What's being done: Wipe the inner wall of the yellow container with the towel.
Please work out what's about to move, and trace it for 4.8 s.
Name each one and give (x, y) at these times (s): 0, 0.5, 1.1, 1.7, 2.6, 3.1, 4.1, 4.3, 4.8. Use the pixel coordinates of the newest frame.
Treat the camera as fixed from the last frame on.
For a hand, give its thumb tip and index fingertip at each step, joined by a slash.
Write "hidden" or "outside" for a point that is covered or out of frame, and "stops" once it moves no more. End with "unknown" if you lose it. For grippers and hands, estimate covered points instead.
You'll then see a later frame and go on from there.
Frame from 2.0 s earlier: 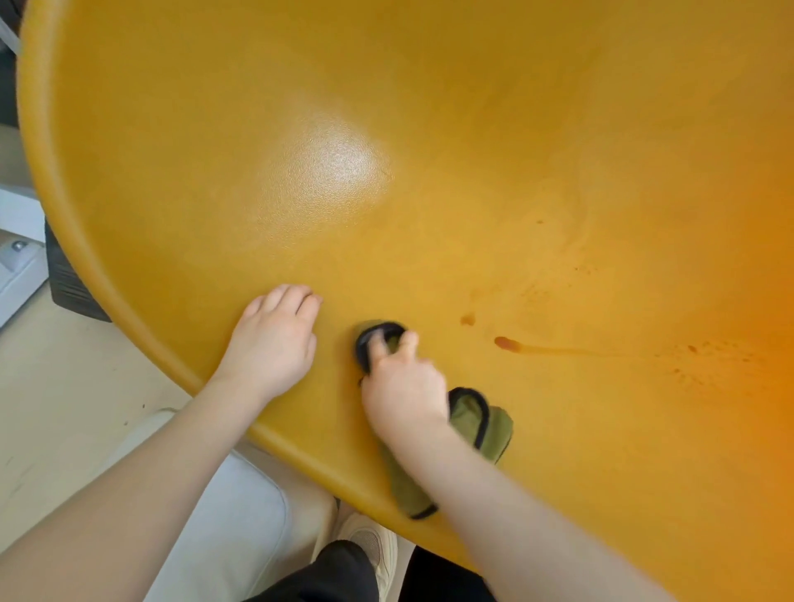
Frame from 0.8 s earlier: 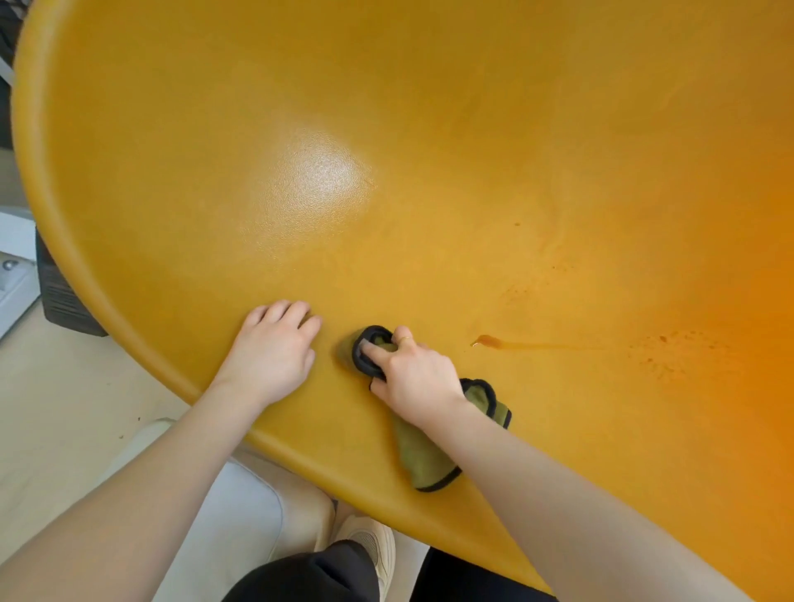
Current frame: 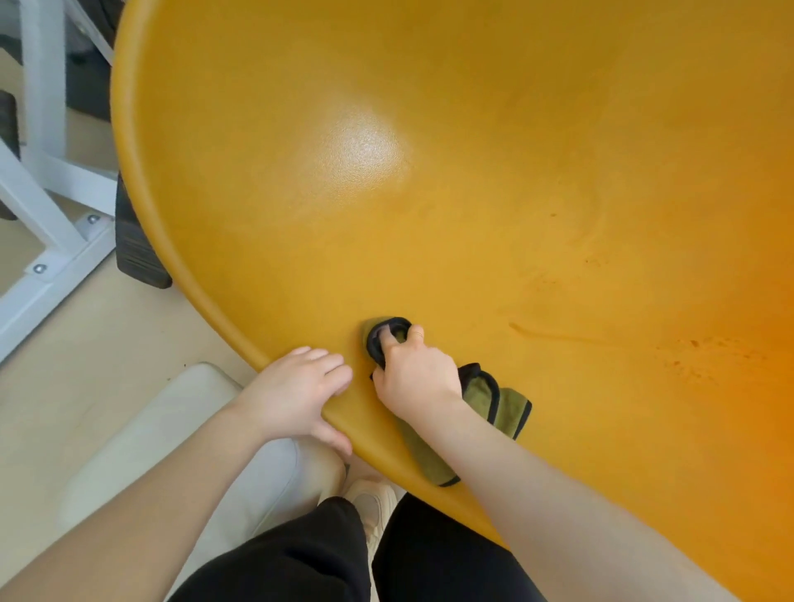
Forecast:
olive green towel with black trim: (447, 400) (491, 355) (468, 404) (462, 431) (491, 429) (561, 372) (616, 484) (571, 501) (455, 497)
left hand: (357, 456)/(327, 400) (362, 451)/(331, 396) (378, 382)/(327, 393) (357, 360)/(334, 389) (385, 359)/(359, 381) (396, 364)/(367, 383) (395, 356)/(363, 391) (398, 362)/(393, 353) (381, 356)/(389, 353)
right hand: (380, 362)/(386, 321) (471, 300)/(468, 272) (416, 362)/(412, 328) (395, 385)/(399, 357) (427, 381)/(426, 352) (562, 313)/(562, 294) (604, 415)/(601, 384) (528, 434)/(547, 393) (459, 438)/(448, 414)

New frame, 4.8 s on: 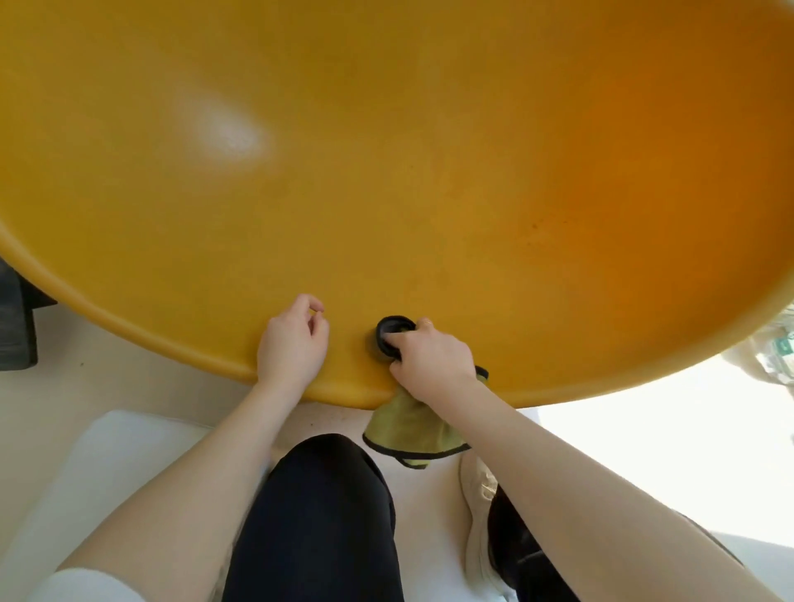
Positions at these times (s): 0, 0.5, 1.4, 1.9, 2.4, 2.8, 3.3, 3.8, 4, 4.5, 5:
olive green towel with black trim: (416, 400) (522, 369) (502, 328) (453, 330) (548, 300) (487, 316) (533, 280) (468, 294) (477, 267) (387, 243) (441, 231)
left hand: (313, 312)/(319, 309) (336, 314)/(342, 312) (384, 325)/(369, 310) (379, 318)/(356, 311) (399, 291)/(377, 261) (406, 284)/(373, 243) (404, 289)/(371, 249) (407, 289)/(373, 248) (408, 288)/(373, 247) (404, 284)/(370, 253) (362, 241)/(331, 206)
right hand: (402, 351)/(387, 341) (504, 317)/(501, 308) (478, 279)/(474, 255) (422, 288)/(405, 270) (547, 246)/(541, 229) (461, 267)/(447, 248) (523, 229)/(522, 211) (438, 248)/(424, 226) (473, 217)/(469, 197) (343, 222)/(333, 197) (437, 189)/(435, 162)

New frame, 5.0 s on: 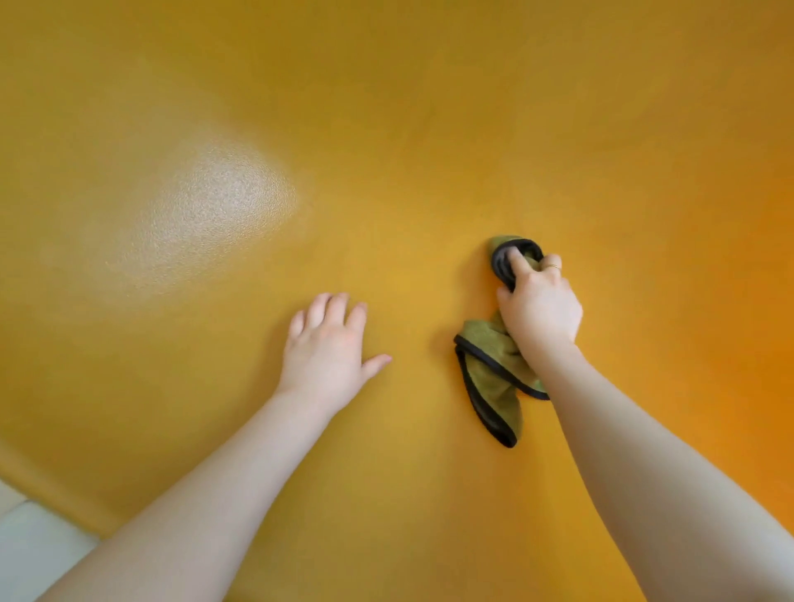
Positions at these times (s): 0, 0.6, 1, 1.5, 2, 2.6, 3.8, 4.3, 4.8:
olive green towel with black trim: (502, 341) (392, 296) (507, 301) (414, 297) (574, 435) (586, 592) outside (689, 533) outside
left hand: (392, 349)/(362, 291) (372, 347)/(326, 256) (380, 347)/(327, 257) (381, 347)/(328, 258) (379, 344)/(327, 269) (476, 523)/(469, 472) (534, 532)/(502, 443) (570, 489)/(567, 363) (571, 488)/(569, 363)
right hand: (507, 287)/(512, 250) (334, 260)/(334, 224) (503, 245)/(507, 208) (371, 263)/(367, 228) (534, 376)/(517, 337) (498, 510)/(499, 458) outside/(786, 450) (654, 435)/(639, 388) outside

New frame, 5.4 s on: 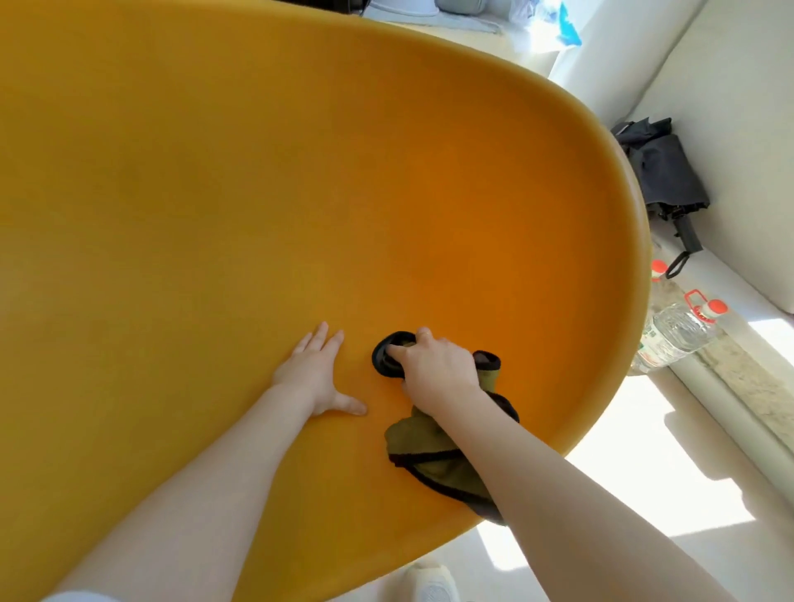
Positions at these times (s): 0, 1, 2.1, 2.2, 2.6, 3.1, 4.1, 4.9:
olive green towel with black trim: (444, 420) (455, 343) (538, 320) (524, 348) (530, 235) (526, 237) (445, 259) (406, 249)
left hand: (369, 409)/(341, 323) (368, 412)/(336, 331) (412, 361)/(403, 289) (413, 361)/(402, 289) (412, 363)/(401, 294) (416, 354)/(403, 288) (331, 356)/(306, 292) (288, 301)/(274, 254)
right hand: (412, 362)/(393, 343) (436, 281)/(427, 267) (533, 272)/(519, 265) (520, 297)/(506, 293) (533, 175)/(523, 163) (538, 182)/(529, 155) (442, 204)/(427, 173) (405, 198)/(385, 166)

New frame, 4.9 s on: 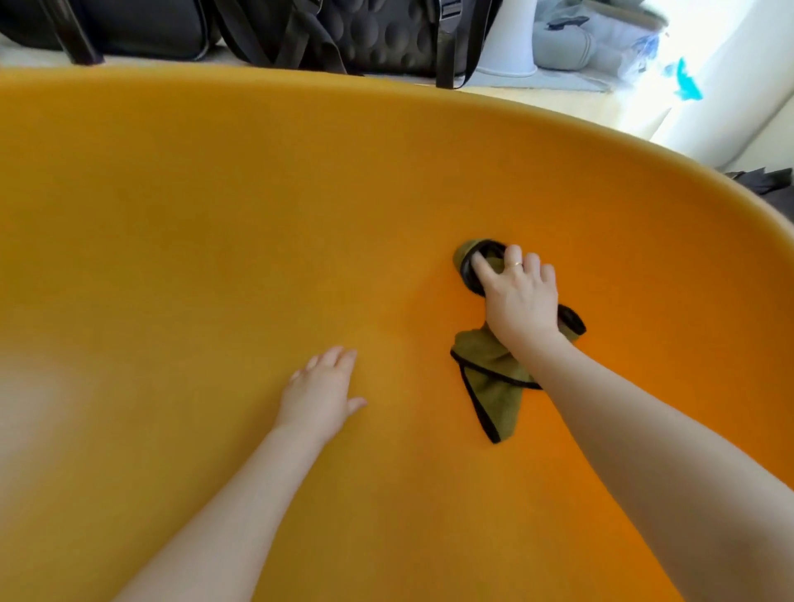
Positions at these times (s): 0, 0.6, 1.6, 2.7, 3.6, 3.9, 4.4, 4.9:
olive green towel with black trim: (501, 338) (388, 356) (372, 321) (266, 335) (253, 295) (334, 245) (231, 235) (200, 270)
left hand: (369, 391)/(355, 335) (325, 387)/(297, 313) (213, 380)/(173, 316) (52, 397)/(41, 329) (83, 388)/(45, 329) (81, 353)/(58, 272) (133, 265)/(106, 168) (215, 297)/(169, 200)
right hand: (503, 281)/(481, 245) (328, 334)/(307, 303) (363, 277)/(382, 248) (238, 303)/(207, 276) (261, 261)/(245, 245) (324, 219)/(347, 203) (221, 258)/(194, 221) (209, 263)/(185, 257)

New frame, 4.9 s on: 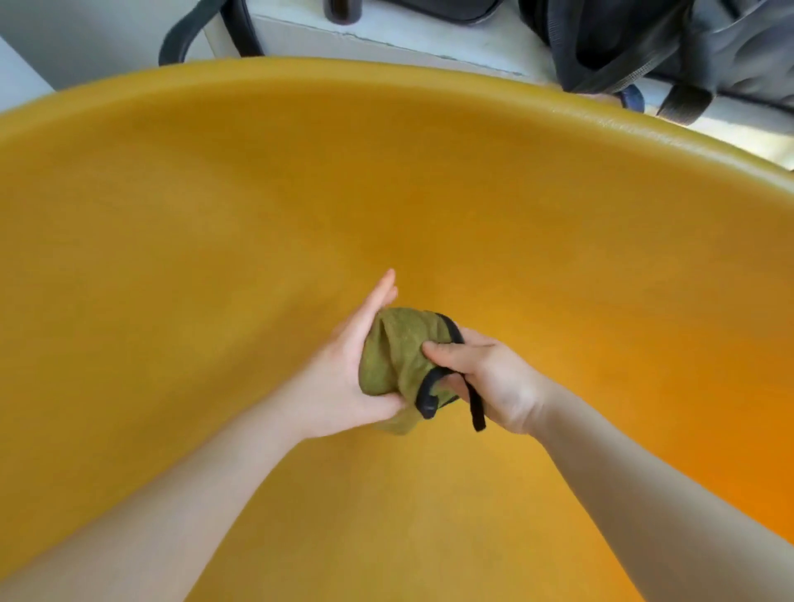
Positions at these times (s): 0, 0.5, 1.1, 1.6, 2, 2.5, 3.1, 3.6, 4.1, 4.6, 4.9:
olive green towel with black trim: (409, 360) (431, 406) (390, 442) (471, 340) (365, 309) (478, 251) (375, 308) (340, 353) (323, 385) (270, 336) (328, 231)
left hand: (417, 395)/(398, 266) (359, 407)/(364, 405) (307, 363)/(333, 377) (229, 326)/(260, 251) (230, 350)/(233, 243) (235, 340)/(228, 245) (229, 322)/(238, 242) (138, 346)/(164, 280) (132, 351)/(158, 303) (43, 363)/(87, 289) (154, 355)/(188, 254)
right hand: (416, 345)/(395, 332) (486, 342)/(468, 364) (443, 482)/(424, 454) (470, 285)/(493, 290) (316, 261)/(336, 263) (499, 201)/(559, 204) (331, 304)/(331, 279) (295, 345)/(299, 325) (298, 346)/(304, 325) (227, 321)/(234, 289) (319, 201)/(353, 179)

